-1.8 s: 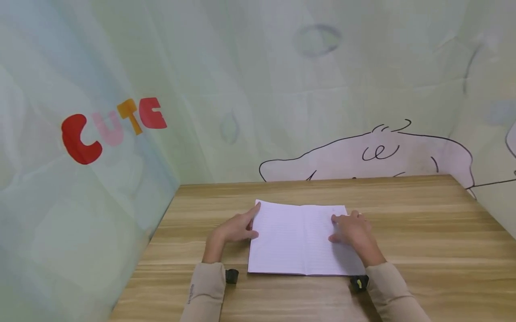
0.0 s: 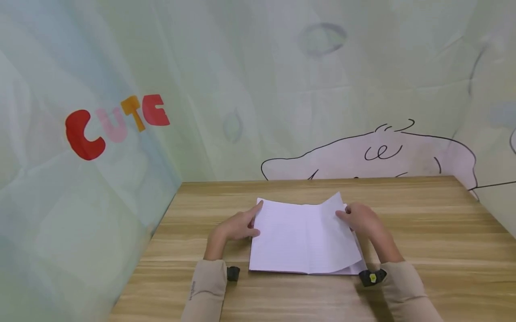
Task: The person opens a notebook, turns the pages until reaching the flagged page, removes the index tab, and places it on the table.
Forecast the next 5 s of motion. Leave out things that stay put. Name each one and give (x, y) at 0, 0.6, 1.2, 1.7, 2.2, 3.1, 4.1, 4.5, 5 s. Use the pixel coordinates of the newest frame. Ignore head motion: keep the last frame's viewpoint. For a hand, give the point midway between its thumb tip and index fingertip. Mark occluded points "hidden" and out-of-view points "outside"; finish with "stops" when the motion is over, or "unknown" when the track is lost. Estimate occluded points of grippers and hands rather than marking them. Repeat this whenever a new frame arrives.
white lined notebook page: (332, 235) (325, 228) (313, 226) (293, 231) (281, 233) stops
white lined notebook page: hidden (338, 250) (338, 250) (338, 250) (338, 250) (338, 250) (338, 250) (324, 231) (323, 233)
right hand: (330, 218) (321, 206) (304, 209) (290, 220) (275, 228) (292, 233) (332, 224) stops

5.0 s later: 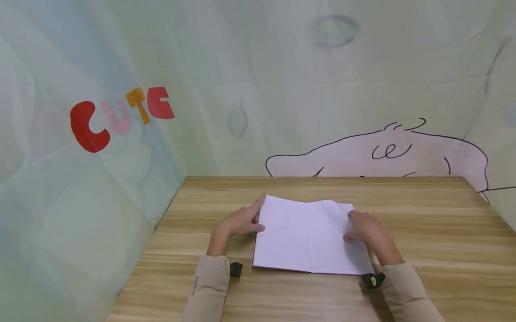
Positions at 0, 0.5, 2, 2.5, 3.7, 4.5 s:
white lined notebook page: (336, 236) (335, 235) (331, 228) (322, 223) (286, 234) (287, 234)
left hand: (256, 209) (256, 209) (256, 208) (255, 208) (264, 220) (258, 225)
right hand: (337, 226) (340, 221) (328, 203) (315, 200) (273, 226) (294, 234)

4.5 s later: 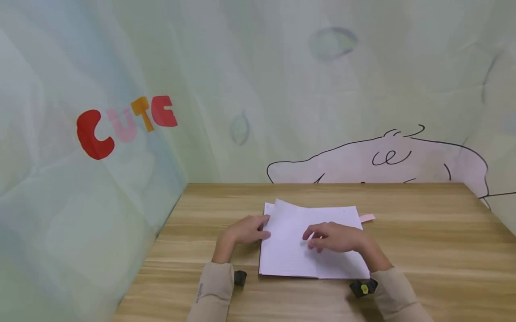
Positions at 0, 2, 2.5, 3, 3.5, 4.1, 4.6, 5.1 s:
white lined notebook page: (341, 241) (338, 239) (338, 237) (335, 231) (333, 229) (317, 226) (301, 229) (287, 234)
left hand: (260, 231) (254, 226) (254, 226) (254, 225) (255, 211) (256, 212) (256, 212) (262, 217)
right hand: (296, 240) (334, 237) (341, 227) (335, 224) (324, 215) (306, 215) (292, 221) (280, 229)

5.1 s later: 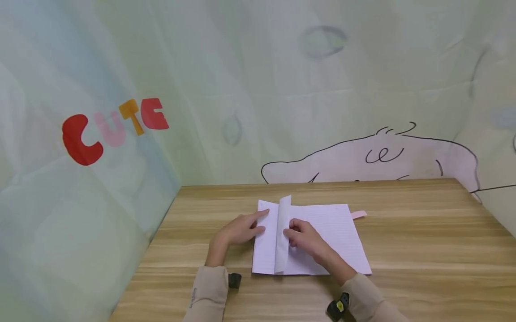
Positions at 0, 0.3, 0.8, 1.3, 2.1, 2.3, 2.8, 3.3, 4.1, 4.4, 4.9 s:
right hand: (275, 231) (268, 232) (274, 231) (301, 215) (329, 226) (328, 226) (325, 229) (323, 230) (322, 225) (322, 223) (328, 216)

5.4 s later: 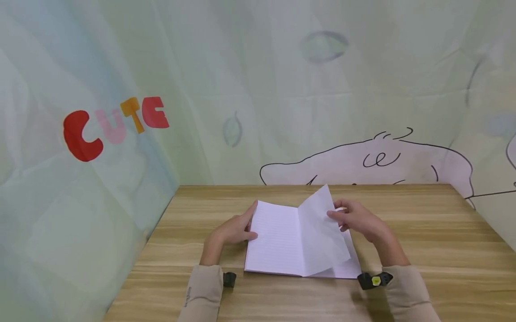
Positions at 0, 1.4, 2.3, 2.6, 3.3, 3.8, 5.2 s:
white lined notebook page: (322, 233) (283, 235) (274, 238) (263, 238) stops
white lined notebook page: (347, 267) (347, 267) (347, 267) (347, 267) (347, 267) (347, 267) (322, 240)
right hand: (318, 211) (284, 224) (272, 233) (286, 225) (324, 224) (329, 224) (334, 225)

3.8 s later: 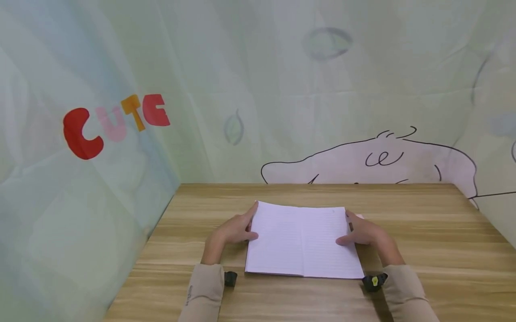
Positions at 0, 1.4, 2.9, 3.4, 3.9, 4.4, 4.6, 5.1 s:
white lined notebook page: (330, 242) (329, 239) (307, 230) (287, 236) (280, 237) stops
left hand: (249, 217) (249, 217) (248, 216) (249, 216) (253, 216) (261, 225) (260, 225) (259, 229)
right hand: (331, 224) (336, 225) (301, 212) (287, 227) (276, 232) (271, 230) stops

